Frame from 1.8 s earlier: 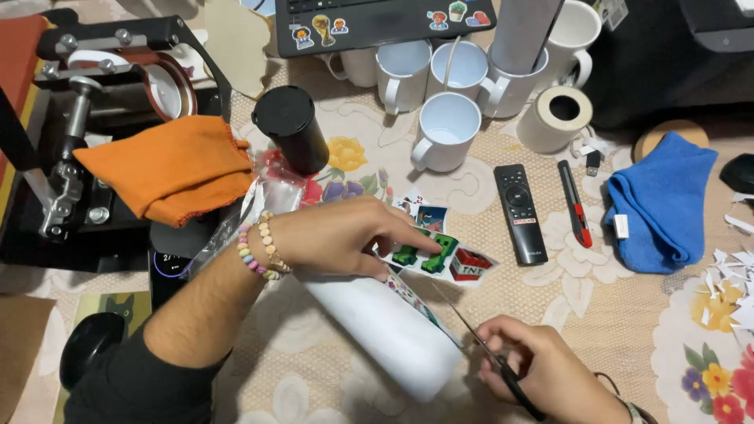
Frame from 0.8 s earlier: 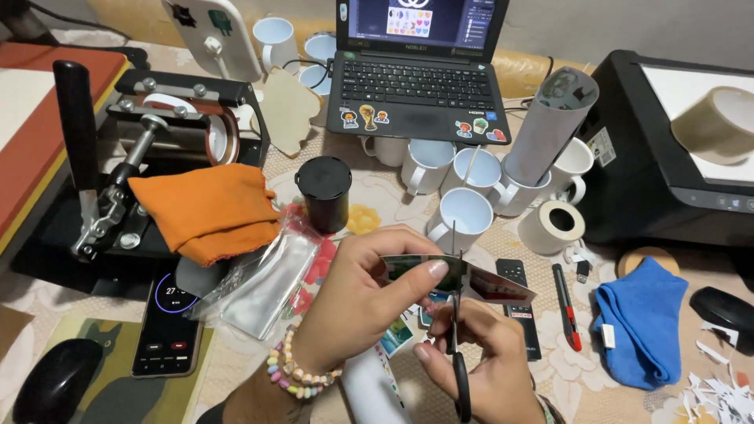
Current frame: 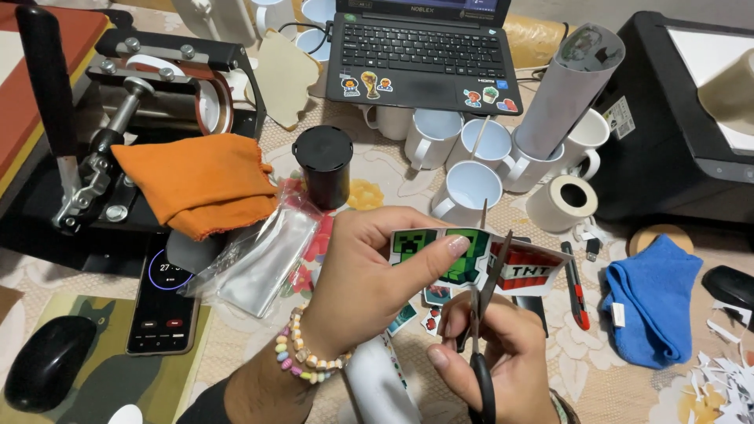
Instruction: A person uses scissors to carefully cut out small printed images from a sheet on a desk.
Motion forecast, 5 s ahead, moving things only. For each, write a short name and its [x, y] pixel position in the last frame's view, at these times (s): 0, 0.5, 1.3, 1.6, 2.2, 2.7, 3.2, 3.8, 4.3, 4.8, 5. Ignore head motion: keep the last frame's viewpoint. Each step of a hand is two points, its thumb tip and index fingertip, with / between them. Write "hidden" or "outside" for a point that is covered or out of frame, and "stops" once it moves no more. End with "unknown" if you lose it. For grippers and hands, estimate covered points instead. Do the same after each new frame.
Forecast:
black-handled scissors: [477, 324] [476, 323] [476, 322] [475, 320] [476, 305] [475, 290] [470, 284] [451, 313] stops
green creeper cutout: [411, 247] [409, 249] [412, 256] [410, 254] [416, 239] [421, 233] [419, 229] [437, 246] [439, 253] stops
green creeper cutout: [462, 256] [463, 259] [467, 268] [466, 266] [470, 255] [473, 237] [469, 232] [494, 249] [492, 254] stops
red TNT block cutout: [529, 267] [529, 270] [526, 283] [526, 282] [520, 262] [516, 243] hidden hidden hidden hidden hidden
left hand: [461, 242]/[457, 246] [460, 246]/[459, 244] [461, 255]/[464, 252] [462, 253]/[465, 250] [462, 240]/[454, 254] [438, 239]/[413, 257] [434, 231]/[392, 250] [446, 249]/[431, 269] [449, 255]/[437, 269] [447, 255]/[438, 265] [447, 257]/[452, 250]
right hand: [431, 344]/[453, 339] [429, 338]/[456, 343] [430, 337]/[455, 343] [431, 335]/[456, 343] [435, 322]/[454, 336] [437, 307]/[456, 320] [433, 300]/[452, 315] [411, 334]/[433, 333] [417, 332]/[435, 332] [415, 331]/[437, 335] [411, 332]/[437, 338]

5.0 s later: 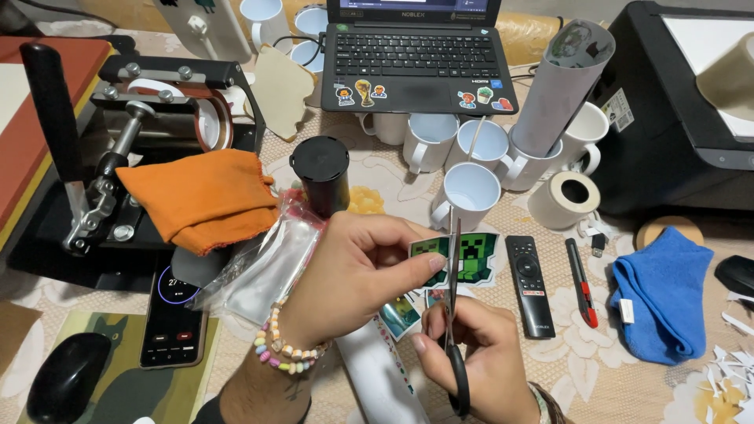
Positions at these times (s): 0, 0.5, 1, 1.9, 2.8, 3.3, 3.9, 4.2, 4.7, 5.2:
black-handled scissors: [451, 318] [449, 316] [449, 316] [441, 332] [473, 297] [486, 285] [450, 342] [416, 364] [448, 327] [468, 314]
curled sheet of printed images: [377, 375] [377, 375] [377, 375] [377, 375] [377, 375] [377, 375] [384, 377] [372, 372] [412, 348] [420, 322]
green creeper cutout: [429, 258] [426, 257] [427, 256] [423, 297] [417, 271] stops
green creeper cutout: [475, 258] [472, 259] [467, 253] [419, 256] [419, 256] [419, 256] [419, 256] [419, 256] [419, 256] hidden
red TNT block cutout: hidden hidden hidden [469, 301] [463, 299] [470, 293] [460, 285] stops
left hand: [442, 262]/[447, 254] [440, 261]/[441, 261] [439, 261]/[440, 258] [415, 289]/[437, 280] [417, 264]/[422, 255] [409, 248]/[411, 232] [388, 319]/[366, 302] [390, 360]/[339, 288] [404, 385]/[362, 306] [416, 338]/[366, 266]
right hand: [412, 337]/[438, 342] [411, 335]/[436, 345] [411, 333]/[436, 345] [423, 356]/[445, 360] [451, 323]/[480, 315] [483, 304]/[488, 299] [422, 352]/[436, 348] [397, 383]/[409, 376] [422, 338]/[439, 336] [436, 328]/[448, 313]

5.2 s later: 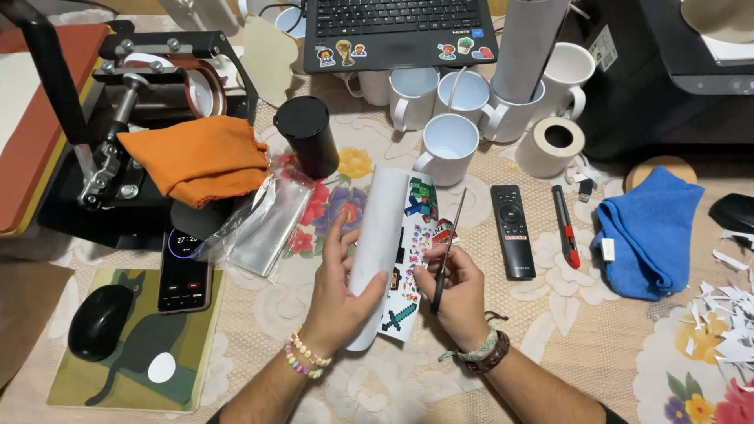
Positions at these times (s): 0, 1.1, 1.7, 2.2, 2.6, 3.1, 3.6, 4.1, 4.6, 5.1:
black-handled scissors: [445, 257] [458, 257] [451, 277] [431, 282] [419, 293] [428, 289] stops
curled sheet of printed images: [389, 257] [401, 241] [412, 232] [389, 173] [368, 182] [384, 205] [382, 206] [382, 205] [380, 204] [385, 216]
left hand: [389, 274]/[342, 211] [399, 263]/[365, 202] [399, 236]/[414, 183] [382, 195]/[369, 165] [344, 170]/[360, 174] [359, 202]/[379, 194] [371, 229]/[374, 187] [366, 224]/[374, 186] [367, 222]/[370, 185] [384, 243]/[378, 195]
right hand: [415, 271]/[426, 257] [423, 266]/[438, 257] [438, 255]/[448, 240] [396, 301]/[408, 279] [385, 317]/[416, 314] [396, 309]/[418, 308] [395, 312]/[413, 312] stops

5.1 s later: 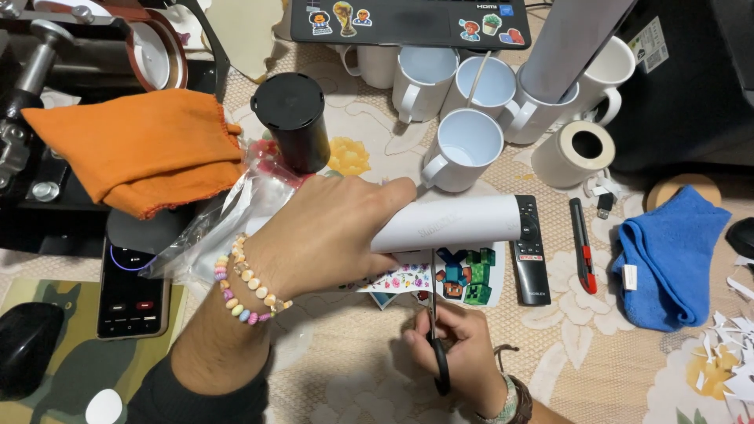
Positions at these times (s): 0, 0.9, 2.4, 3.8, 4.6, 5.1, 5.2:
black-handled scissors: [434, 316] [433, 316] [457, 291] [467, 341] [467, 370] stops
curled sheet of printed images: [395, 233] [392, 234] [424, 220] [418, 282] [403, 313] [396, 317] [396, 316]
left hand: [393, 267]/[390, 210] [373, 249]/[390, 220] [381, 212]/[442, 170] [319, 259]/[391, 237] [229, 282]/[372, 281] [246, 266]/[365, 278] [253, 266]/[355, 282]
right hand: [402, 337]/[420, 344] [403, 336]/[423, 345] [425, 312]/[442, 321] [431, 333]/[445, 281] [432, 358]/[428, 330] [427, 360]/[424, 319] [429, 359]/[424, 318]

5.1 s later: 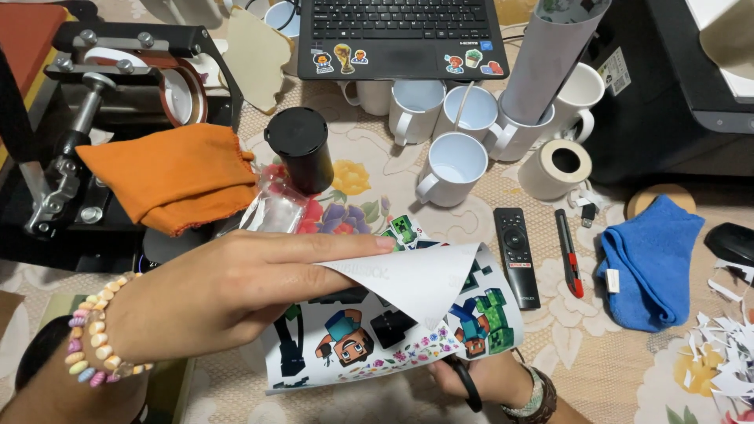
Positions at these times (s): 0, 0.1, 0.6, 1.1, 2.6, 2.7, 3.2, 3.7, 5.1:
black-handled scissors: [461, 375] [461, 374] [460, 366] [464, 366] [475, 376] [476, 376] [472, 369] [470, 363] [467, 311]
curled sheet of printed images: [389, 312] [389, 311] [398, 318] [402, 323] [424, 325] [425, 325] [421, 322] [419, 321] [407, 307]
left hand: [263, 273]/[362, 278] [269, 272]/[354, 282] [298, 303]/[321, 306] [316, 319]/[331, 320] [352, 360]/[389, 331] [355, 357]/[388, 340] [354, 351]/[384, 343] [361, 349]/[380, 316] [357, 328]/[369, 302]
right hand: [427, 364]/[422, 326] [428, 363]/[423, 325] [425, 356]/[420, 334] [430, 349]/[426, 328] [430, 345]/[447, 306] [429, 347]/[446, 309] [429, 344]/[445, 311] [429, 348]/[444, 318] [428, 322]/[439, 320]

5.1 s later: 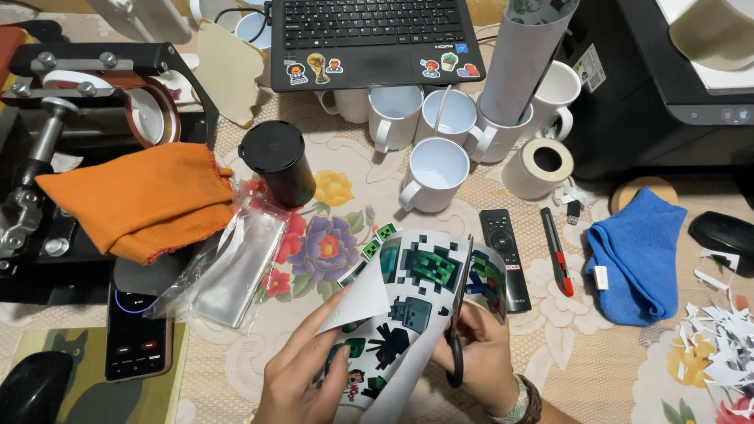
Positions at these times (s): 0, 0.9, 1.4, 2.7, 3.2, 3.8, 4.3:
black-handled scissors: [457, 316] [475, 343] [475, 393] [495, 333] [579, 258] [608, 248] [639, 286]
curled sheet of printed images: [395, 318] [347, 312] [373, 320] [367, 290] [402, 294] [417, 306] [413, 282]
Minecraft character group cutout: [485, 277] [429, 230] stops
left hand: [344, 343]/[356, 315] [334, 321]/[318, 335] [372, 337]/[379, 269] [372, 281]/[365, 291] [333, 287]/[325, 259] [335, 351]/[338, 242] [352, 320]/[325, 243]
right hand: [419, 329]/[430, 326] [442, 363]/[465, 361] [452, 407]/outside [450, 324]/[479, 303] [509, 273]/[543, 265] [540, 279]/[577, 256] [584, 281]/[607, 270]

